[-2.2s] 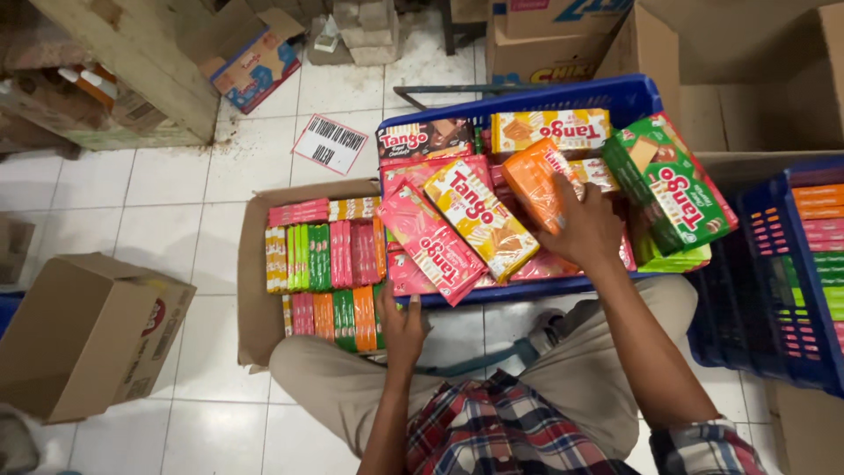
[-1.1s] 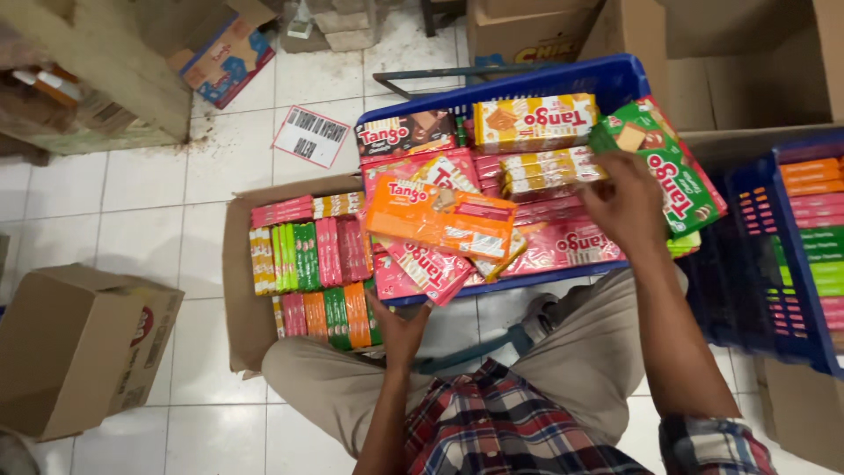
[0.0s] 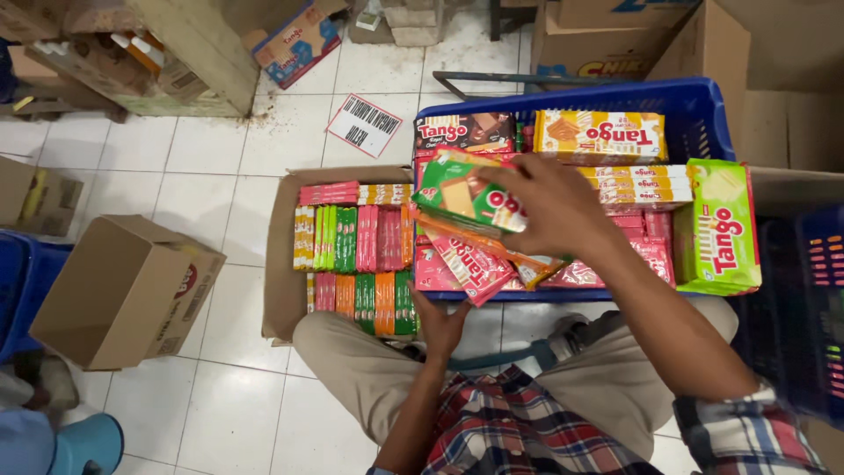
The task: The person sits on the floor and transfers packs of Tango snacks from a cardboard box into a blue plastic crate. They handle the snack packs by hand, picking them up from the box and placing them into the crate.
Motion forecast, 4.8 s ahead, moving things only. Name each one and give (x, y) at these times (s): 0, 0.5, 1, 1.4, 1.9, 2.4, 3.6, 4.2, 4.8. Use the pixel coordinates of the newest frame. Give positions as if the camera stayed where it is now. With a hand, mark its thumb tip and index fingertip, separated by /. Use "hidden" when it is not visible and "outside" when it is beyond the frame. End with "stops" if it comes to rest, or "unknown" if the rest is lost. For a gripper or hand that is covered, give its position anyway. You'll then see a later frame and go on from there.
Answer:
stack of dark green Tango packs: (477, 195) (498, 204) (498, 204) (498, 204) (498, 204) (498, 204) (474, 129) stops
stack of yellow-white Tango packs: (636, 185) (601, 184) (615, 205) (612, 189) (624, 209) (627, 215) (604, 210) stops
stack of yellow-white Tango packs: (599, 135) (599, 135) (599, 135) (599, 135) (599, 135) (599, 135) (599, 135) (600, 134) (586, 162)
left hand: (477, 308)/(411, 283) (474, 307)/(418, 280) (470, 312)/(419, 282) (468, 309)/(419, 281) (471, 310)/(415, 285) (429, 289)/(386, 263) (474, 171)/(481, 111) (531, 241)/(518, 198) (533, 237)/(520, 197)
right hand: (512, 244)/(483, 177) (609, 218)/(603, 162) (597, 211)/(577, 179) (586, 236)/(578, 166) (570, 229)/(569, 194) (572, 234)/(580, 202) (568, 235)/(580, 207) (580, 181)/(598, 131) (582, 196)/(573, 143)

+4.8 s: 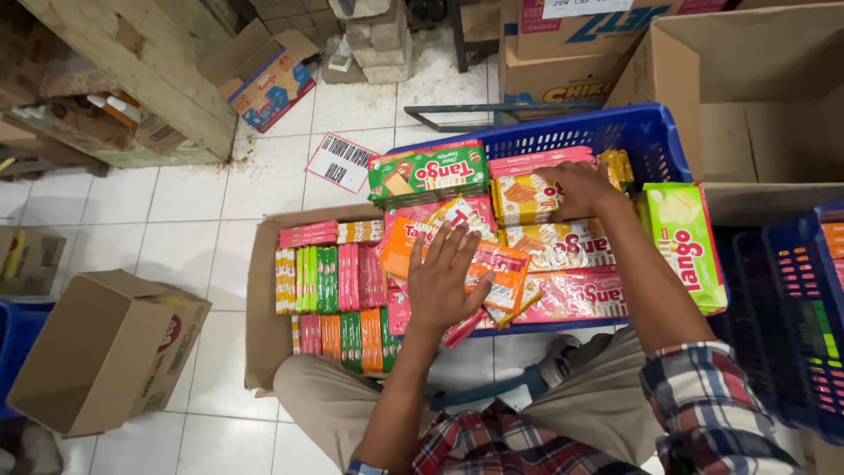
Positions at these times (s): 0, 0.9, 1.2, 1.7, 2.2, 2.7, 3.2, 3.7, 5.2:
stack of orange Tango packs: (455, 264) (490, 243) (537, 186) (585, 179) (551, 149) (545, 154) stops
stack of lime green Tango packs: (683, 247) (683, 247) (683, 247) (683, 247) (683, 247) (683, 247) (683, 247) (663, 237) (648, 221)
left hand: (495, 277)/(478, 238) (468, 281)/(487, 215) (530, 204)/(531, 163) (532, 273)/(498, 222) (492, 302)/(469, 262) stops
right hand: (547, 225)/(534, 173) (553, 279)/(566, 255) (564, 278)/(579, 249) (580, 228)/(612, 142) (544, 184)/(521, 134) (500, 178)/(507, 145) (542, 260)/(534, 240) (635, 262)/(680, 217) (624, 255)/(677, 222)

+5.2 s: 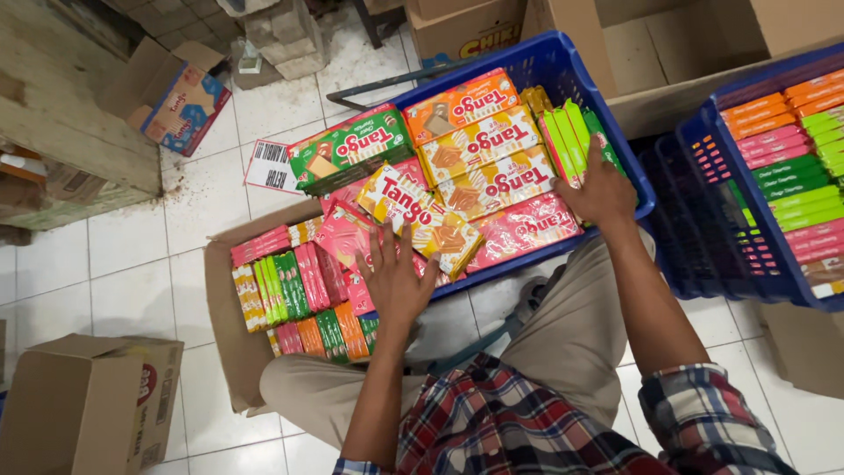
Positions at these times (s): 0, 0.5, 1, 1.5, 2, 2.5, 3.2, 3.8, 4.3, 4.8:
stack of lime green Tango packs: (570, 148) (581, 162) stops
stack of yellow-white Tango packs: (419, 220) (419, 220) (411, 215) (630, 160) (612, 146) (613, 151) (612, 149) (617, 137) stops
stack of pink Tango packs: (359, 244) (359, 244) (359, 244) (359, 244) (359, 244) (359, 244) (359, 244) (359, 244) (374, 241) (517, 191)
left hand: (438, 261)/(408, 229) (421, 276)/(385, 250) (416, 291)/(382, 264) (433, 295)/(412, 267) (439, 292)/(418, 266) (448, 287)/(422, 264) (450, 289)/(422, 265) (453, 288)/(424, 262) (425, 263)/(369, 234) (527, 246)/(490, 186)
right hand: (556, 186)/(596, 142) (492, 230)/(509, 186) (417, 253)/(405, 196) (632, 185)/(638, 141) (618, 149)/(604, 139) (598, 146)/(619, 100) (612, 127)/(621, 98) (579, 154)/(604, 113) (572, 167)/(595, 128) (524, 150)/(535, 96)

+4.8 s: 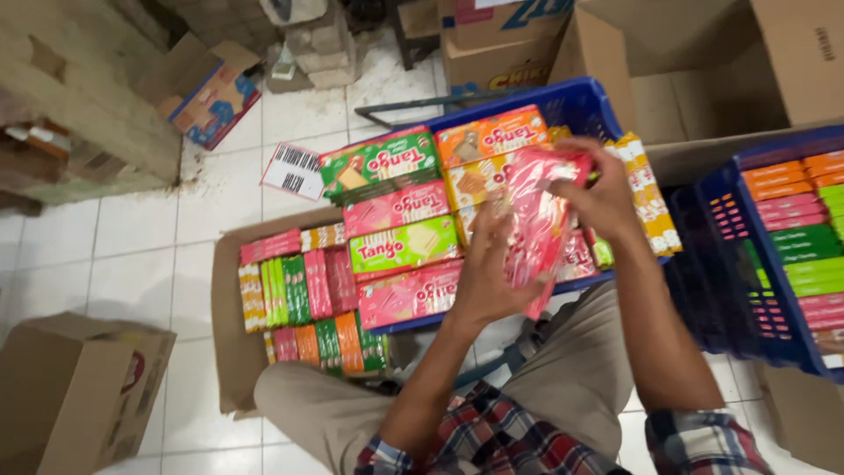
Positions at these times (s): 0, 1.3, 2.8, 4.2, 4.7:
stack of dark green Tango packs: (380, 165) (380, 165) (385, 169) (610, 56) (591, 83)
stack of pink Tango packs: (541, 224) (566, 82) (558, 111) stops
left hand: (542, 279)/(513, 216) (493, 274)/(472, 241) (405, 206)/(396, 135) (487, 278)/(465, 247) (487, 278)/(464, 247)
right hand: (550, 186)/(566, 137) (564, 96)/(581, 57) (503, 257)/(510, 223) (594, 72)/(623, 19) (568, 100)/(586, 76)

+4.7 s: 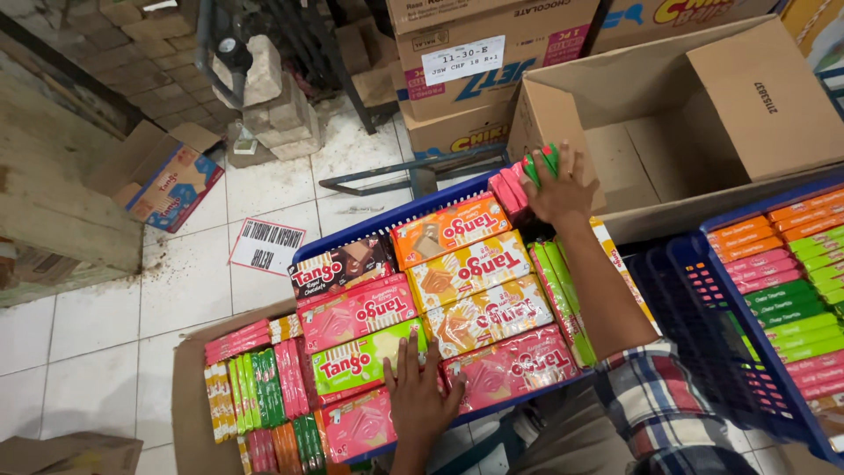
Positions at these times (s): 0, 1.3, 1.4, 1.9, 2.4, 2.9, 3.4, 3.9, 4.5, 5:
stack of orange Tango packs: hidden (333, 361) (333, 361) (333, 361) (330, 359) (344, 401) (330, 432) (348, 438) (598, 216) (554, 205)
left hand: (463, 379)/(436, 343) (326, 447)/(320, 438) (331, 443)/(325, 432) (346, 394)/(336, 385) (334, 401)/(332, 389) (367, 412)/(327, 395) (341, 433)/(318, 419) outside/(322, 449) (424, 430)/(399, 399) (419, 428)/(389, 409)
right hand: (524, 182)/(539, 154) (392, 379)/(380, 346) (364, 434)/(348, 396) (341, 457)/(335, 416) (344, 452)/(333, 412) (341, 449)/(329, 411) (338, 452)/(333, 417) (408, 462)/(402, 411) (627, 261)/(637, 218) (579, 223)/(552, 175)

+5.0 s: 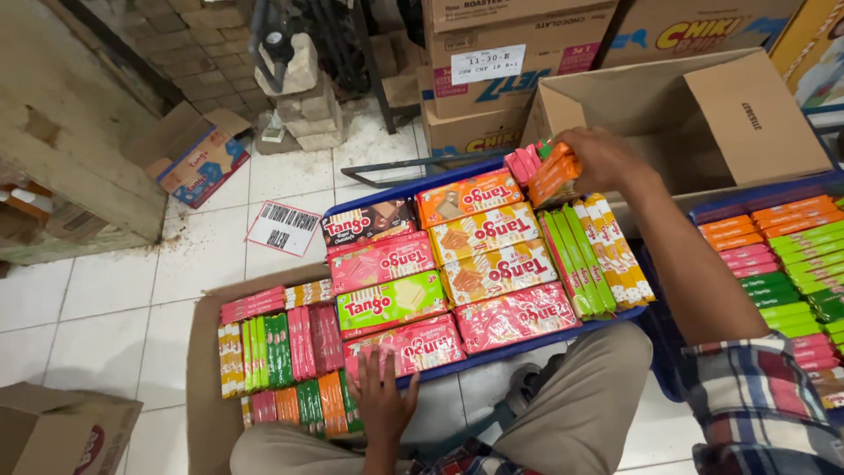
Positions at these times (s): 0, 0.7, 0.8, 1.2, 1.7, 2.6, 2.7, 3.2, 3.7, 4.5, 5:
stack of orange Tango packs: (555, 177) (552, 192) (554, 190) (538, 189) (533, 195) hidden hidden hidden hidden (534, 224) (534, 224)
stack of pink Tango packs: (301, 343) (301, 343) (301, 343) (301, 343) (301, 343) (301, 343) (301, 343) (300, 333) (298, 337) (335, 408) (482, 324)
left hand: (419, 377)/(394, 356) (415, 382)/(390, 364) (415, 382)/(389, 365) (413, 383)/(388, 366) (413, 379)/(390, 362) (326, 381)/(317, 369) (327, 381)/(315, 368) (315, 367)/(298, 351) (323, 355)/(287, 353) (364, 469)/(321, 446) (434, 435)/(400, 397)
right hand: (575, 192)/(554, 149) (509, 224)/(515, 195) (509, 225)/(518, 193) (518, 201)/(537, 198) (509, 215)/(527, 206) (362, 374)/(356, 346) (366, 373)/(358, 346) (367, 378)/(360, 351) (365, 380)/(357, 350) (342, 465)/(351, 379) (473, 356)/(506, 284)

